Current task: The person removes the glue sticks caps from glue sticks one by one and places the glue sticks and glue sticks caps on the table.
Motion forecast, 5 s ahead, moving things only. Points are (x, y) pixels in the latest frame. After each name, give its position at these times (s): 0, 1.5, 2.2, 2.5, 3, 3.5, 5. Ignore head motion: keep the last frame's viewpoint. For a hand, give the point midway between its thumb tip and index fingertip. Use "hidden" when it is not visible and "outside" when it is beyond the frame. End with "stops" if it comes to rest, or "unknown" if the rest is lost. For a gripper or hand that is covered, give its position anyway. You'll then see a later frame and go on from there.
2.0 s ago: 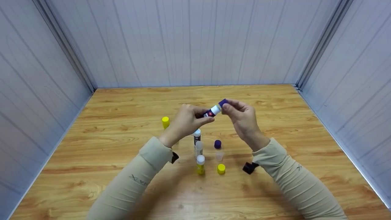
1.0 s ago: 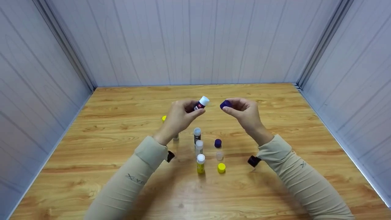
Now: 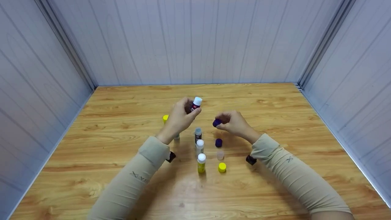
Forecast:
dark purple glue stick: (195, 106) (198, 119) stops
purple glue stick cap: (217, 123) (218, 131) stops
left hand: (197, 106) (197, 117) (196, 122) (196, 124) (196, 123) (192, 116) (163, 115)
right hand: (214, 122) (215, 131) (214, 132) (214, 132) (214, 131) (213, 126) (220, 125)

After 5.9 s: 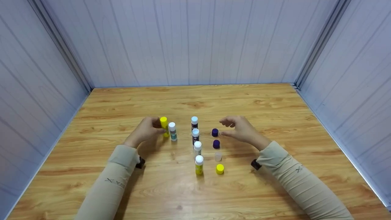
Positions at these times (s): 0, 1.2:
yellow glue stick: (166, 130) (166, 114)
yellow glue stick cap: (163, 120) (165, 104)
left hand: (164, 126) (165, 111)
right hand: (218, 127) (217, 105)

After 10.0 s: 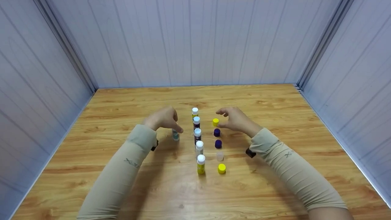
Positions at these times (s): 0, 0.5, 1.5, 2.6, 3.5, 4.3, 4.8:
teal and white glue stick: (175, 135) (175, 135) (178, 121) (204, 107) (209, 107) (209, 107) (204, 105)
white glue stick cap: hidden (175, 125) (178, 113) (210, 102) (217, 101) (216, 101) (230, 91)
left hand: (178, 125) (175, 132) (177, 117) (207, 108) (214, 108) (213, 108) (206, 109)
right hand: (215, 118) (214, 120) (216, 109) (209, 100) (213, 100) (213, 99) (227, 90)

